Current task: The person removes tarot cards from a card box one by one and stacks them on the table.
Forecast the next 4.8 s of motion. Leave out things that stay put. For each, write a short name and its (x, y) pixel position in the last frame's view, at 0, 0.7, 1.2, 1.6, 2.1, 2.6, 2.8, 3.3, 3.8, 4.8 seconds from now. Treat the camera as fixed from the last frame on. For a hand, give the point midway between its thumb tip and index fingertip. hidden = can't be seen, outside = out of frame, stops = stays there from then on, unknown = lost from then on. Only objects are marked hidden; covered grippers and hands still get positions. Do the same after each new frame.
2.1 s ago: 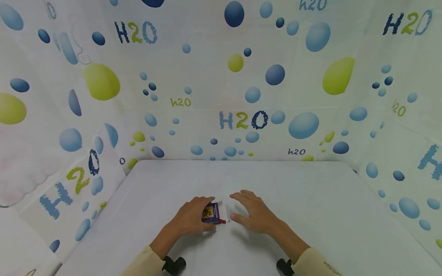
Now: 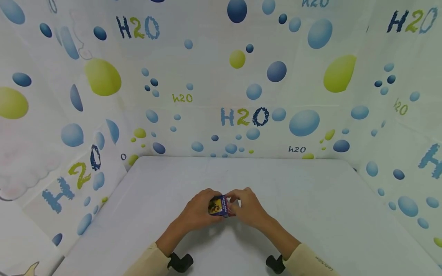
purple and yellow tarot card box: (218, 205) (220, 205) (223, 205) (223, 206) (226, 208) (227, 205) (227, 204) (227, 205) (223, 202) (223, 200)
left hand: (217, 207) (221, 207) (224, 206) (225, 208) (228, 209) (229, 207) (229, 206) (229, 206) (226, 203) (226, 202)
right hand: (222, 200) (224, 201) (228, 202) (230, 203) (233, 205) (233, 203) (234, 202) (234, 201) (231, 198) (232, 196)

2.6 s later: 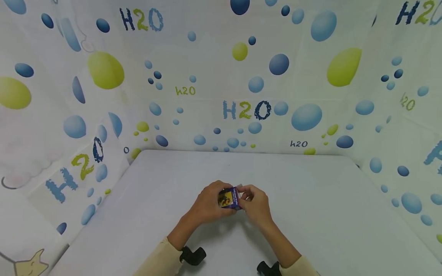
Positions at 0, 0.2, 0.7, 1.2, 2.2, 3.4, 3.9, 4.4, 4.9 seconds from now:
purple and yellow tarot card box: (227, 198) (227, 197) (227, 197) (224, 194) (223, 193) (223, 193) (222, 192) (220, 190) (218, 189)
left hand: (229, 200) (229, 198) (229, 199) (226, 195) (225, 195) (226, 194) (225, 193) (223, 192) (222, 190)
right hand: (233, 196) (234, 195) (234, 194) (232, 191) (233, 189) (234, 189) (237, 188) (240, 186) (242, 185)

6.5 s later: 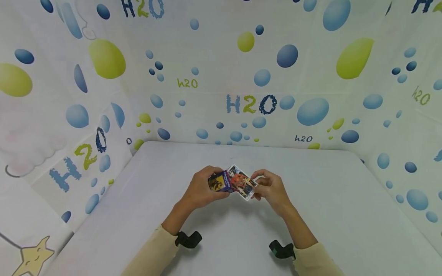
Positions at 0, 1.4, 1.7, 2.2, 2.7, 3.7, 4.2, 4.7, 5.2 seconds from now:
tarot card with red figure: (241, 182) (244, 187) (244, 186) (249, 183) (254, 183) (257, 191) stops
right hand: (248, 184) (243, 188) (244, 187) (248, 182) (253, 182) (256, 190) (255, 193) stops

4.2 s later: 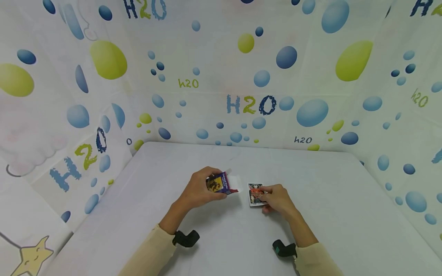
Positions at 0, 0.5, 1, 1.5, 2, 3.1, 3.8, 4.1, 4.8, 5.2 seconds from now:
purple and yellow tarot card box: (216, 183) (217, 183) (217, 183) (217, 183) (218, 185) (221, 187) (222, 189) stops
left hand: (219, 184) (219, 184) (219, 184) (219, 184) (220, 185) (224, 188) (226, 191) stops
right hand: (254, 193) (254, 195) (255, 194) (258, 190) (258, 183) (239, 181) (231, 188) stops

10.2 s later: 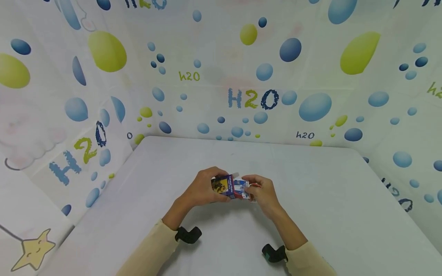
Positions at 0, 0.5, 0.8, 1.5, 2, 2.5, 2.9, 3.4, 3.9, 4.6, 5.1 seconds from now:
right hand: (238, 183) (239, 183) (240, 183) (239, 185) (238, 186) (239, 186) (241, 186) (241, 187) (243, 192) stops

